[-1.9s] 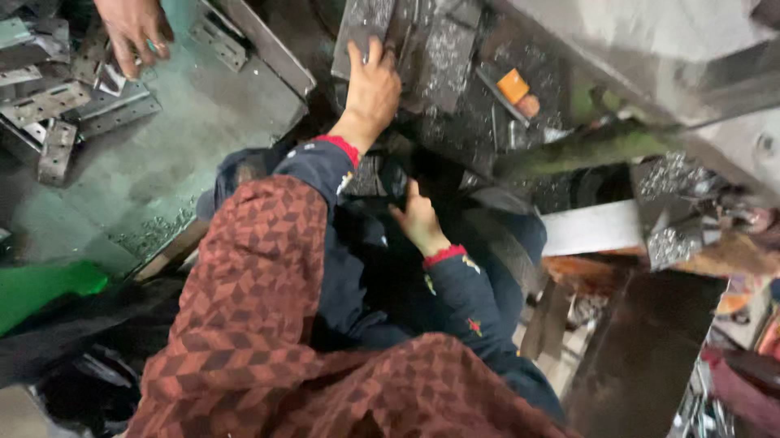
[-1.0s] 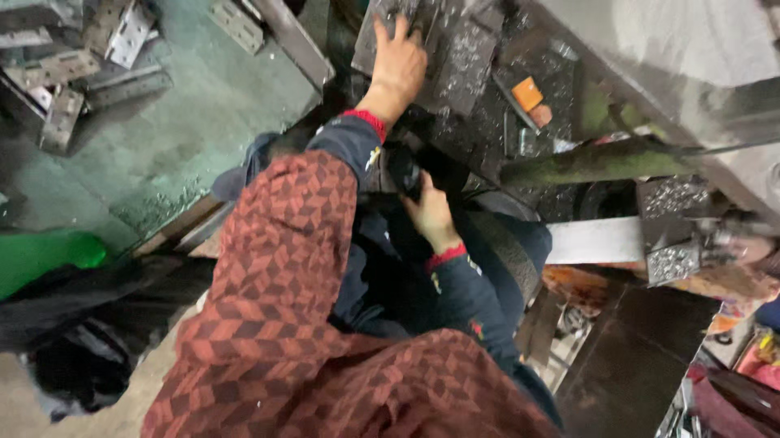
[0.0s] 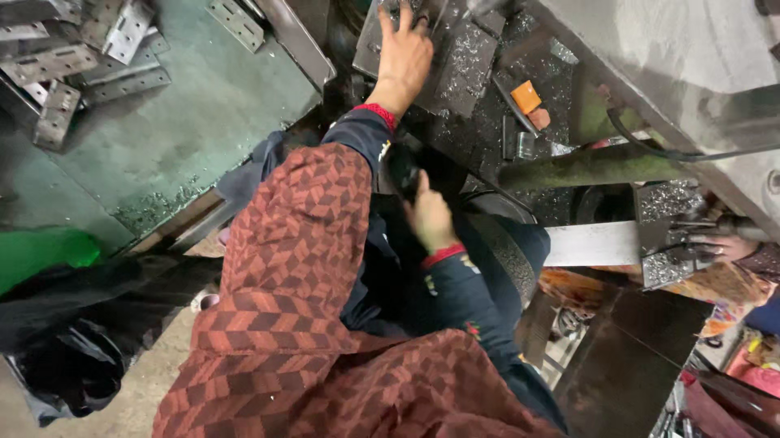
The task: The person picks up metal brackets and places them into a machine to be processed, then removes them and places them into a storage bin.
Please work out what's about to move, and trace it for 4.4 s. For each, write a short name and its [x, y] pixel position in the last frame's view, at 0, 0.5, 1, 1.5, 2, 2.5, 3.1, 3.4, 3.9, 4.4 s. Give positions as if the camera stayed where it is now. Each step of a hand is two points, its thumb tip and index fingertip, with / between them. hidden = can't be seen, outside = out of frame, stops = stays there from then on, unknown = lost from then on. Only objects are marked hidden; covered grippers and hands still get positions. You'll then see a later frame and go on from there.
steel hinge with holes: [429, 15] [430, 10] [435, 24] [433, 88] [454, 86] [449, 71] [427, 45] [431, 35] [428, 29] [425, 29]
black machine lever handle: [406, 173] [407, 174] [415, 168] [428, 161] [444, 181] [444, 181] [409, 172] [404, 171] [398, 179] [396, 187]
left hand: [423, 50]/[421, 41] [424, 39]/[422, 33] [421, 57]/[420, 46] [407, 111]/[408, 93] [424, 64]/[406, 67] [417, 93]/[421, 76] [410, 87]/[405, 73] [412, 79]/[408, 66] [413, 66]/[409, 57] [409, 68]/[410, 53]
right hand: [404, 203]/[426, 168] [405, 201]/[426, 168] [412, 189]/[431, 157] [416, 180]/[440, 148] [473, 114]/[484, 92] [439, 116]/[442, 90] [404, 204]/[428, 167] [396, 197]/[419, 169] [396, 210]/[420, 175] [395, 212]/[418, 178]

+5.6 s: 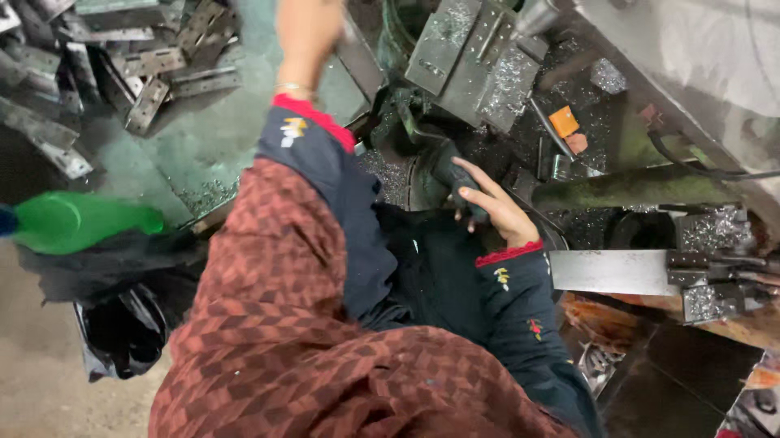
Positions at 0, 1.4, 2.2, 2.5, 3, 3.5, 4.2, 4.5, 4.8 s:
steel hinge with holes: hidden [395, 39] [462, 76] [462, 62] [466, 51] [463, 47] [459, 39] stops
black machine lever handle: [461, 185] [465, 186] [465, 187] [460, 184] [431, 185] [426, 189] [428, 184] [420, 192] [428, 185]
left hand: [318, 10]/[308, 7] [362, 49]/[365, 12] [446, 105]/[440, 96] [449, 102]/[443, 88] [450, 97]/[445, 82] [450, 82]/[446, 72] [447, 78]/[444, 65] stops
right hand: [461, 189]/[454, 158] [460, 178]/[452, 158] [457, 178]/[453, 156] [453, 179]/[453, 155] [428, 218]/[444, 176] [421, 216]/[443, 178] [426, 209]/[447, 171] [411, 217]/[434, 183] [423, 212]/[445, 171]

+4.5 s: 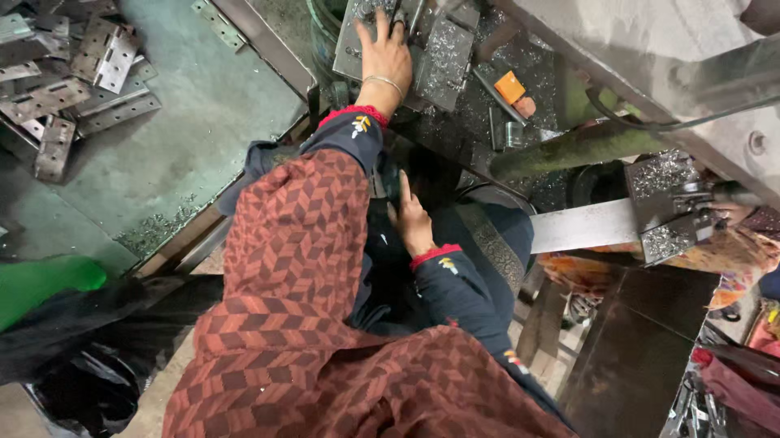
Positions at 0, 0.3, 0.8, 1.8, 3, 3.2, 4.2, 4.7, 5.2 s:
steel hinge with holes: [416, 21] [419, 19] [421, 61] [442, 49] [420, 44] [425, 41] [420, 18] [419, 12] [427, 21]
black machine lever handle: [392, 181] [399, 173] [431, 167] [436, 186] [415, 153] [411, 162] [398, 173] [394, 175] [416, 180]
left hand: [404, 57]/[400, 38] [405, 59]/[401, 42] [404, 106]/[397, 100] [405, 45]/[404, 43] [405, 75]/[400, 69] [406, 74]/[401, 68] [402, 54]/[401, 43] [403, 55]/[397, 42] outside
right hand: [387, 207]/[405, 171] [399, 201]/[415, 158] [424, 181]/[425, 140] [466, 90]/[480, 74] [413, 177]/[424, 140] [412, 194]/[421, 156] [394, 208]/[413, 167] [389, 204]/[407, 165] [415, 195]/[412, 154]

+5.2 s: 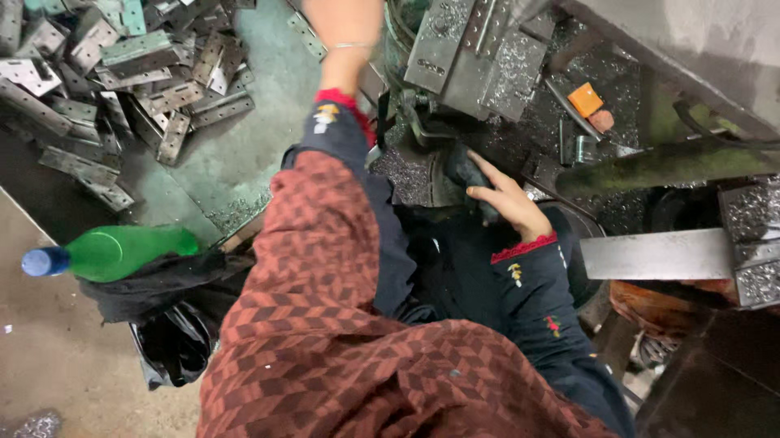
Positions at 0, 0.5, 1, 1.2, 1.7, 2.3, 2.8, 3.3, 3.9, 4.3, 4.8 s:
steel hinge with holes: [306, 35] [299, 34] [293, 72] [281, 130] [266, 154] [269, 150] [272, 148] [275, 147] [284, 149] [285, 154] [284, 156]
black machine lever handle: [470, 178] [471, 168] [477, 176] [477, 179] [474, 176] [485, 174] stops
left hand: outside/[358, 4] [331, 79]/[320, 48] [304, 103]/[294, 92] [280, 150]/[265, 147] [272, 168]/[256, 147] [272, 162]/[257, 147] [265, 147]/[260, 142] [267, 148]/[265, 145] [280, 157]/[268, 152] [275, 166]/[265, 156] [270, 160]/[264, 158]

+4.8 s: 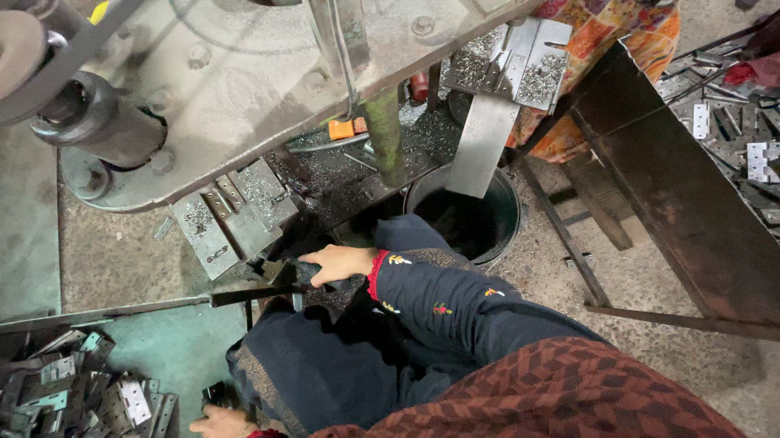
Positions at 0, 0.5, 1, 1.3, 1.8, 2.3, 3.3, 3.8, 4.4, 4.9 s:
steel hinge with holes: [219, 395] [225, 391] [224, 389] [223, 393] [205, 402] [217, 418] [179, 288] [242, 233] stops
left hand: [215, 408]/[210, 412] [222, 398]/[217, 402] [242, 395]/[222, 396] [236, 401]/[221, 395] [211, 405]/[192, 406] [204, 418]/[191, 427] [178, 304]/[153, 286] [281, 251]/[262, 230] [264, 251]/[262, 234] [263, 258]/[263, 236]

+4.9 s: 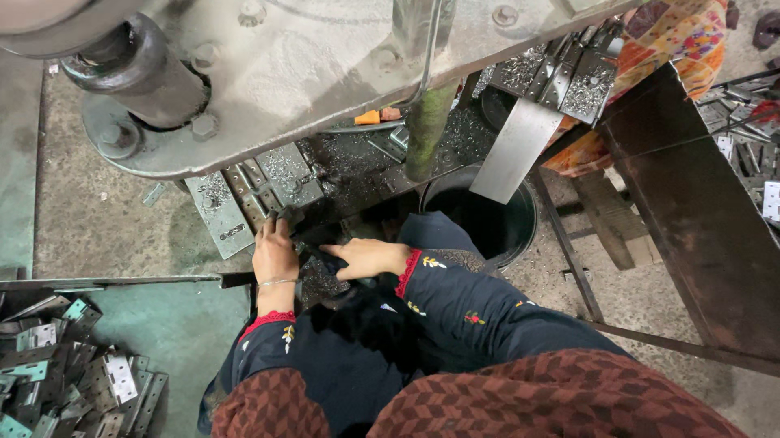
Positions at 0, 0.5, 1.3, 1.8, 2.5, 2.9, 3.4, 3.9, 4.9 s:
steel hinge with holes: [264, 208] [263, 204] [260, 204] [245, 194] [245, 182] [245, 182] [236, 182] [229, 177] [266, 197]
left hand: [282, 239]/[285, 217] [283, 237]/[285, 219] [275, 229]/[260, 221] [265, 223]/[258, 218] [261, 212]/[256, 207] [256, 208]/[254, 206] [259, 213]/[254, 210] [247, 202]/[243, 197] [280, 232]/[270, 229]
right hand: [341, 277]/[323, 244] [340, 273]/[322, 241] [339, 271]/[323, 236] [342, 284]/[327, 242] [351, 274]/[336, 242] [353, 280]/[336, 243] [347, 285]/[330, 246] [354, 288]/[338, 249] [336, 267]/[318, 243]

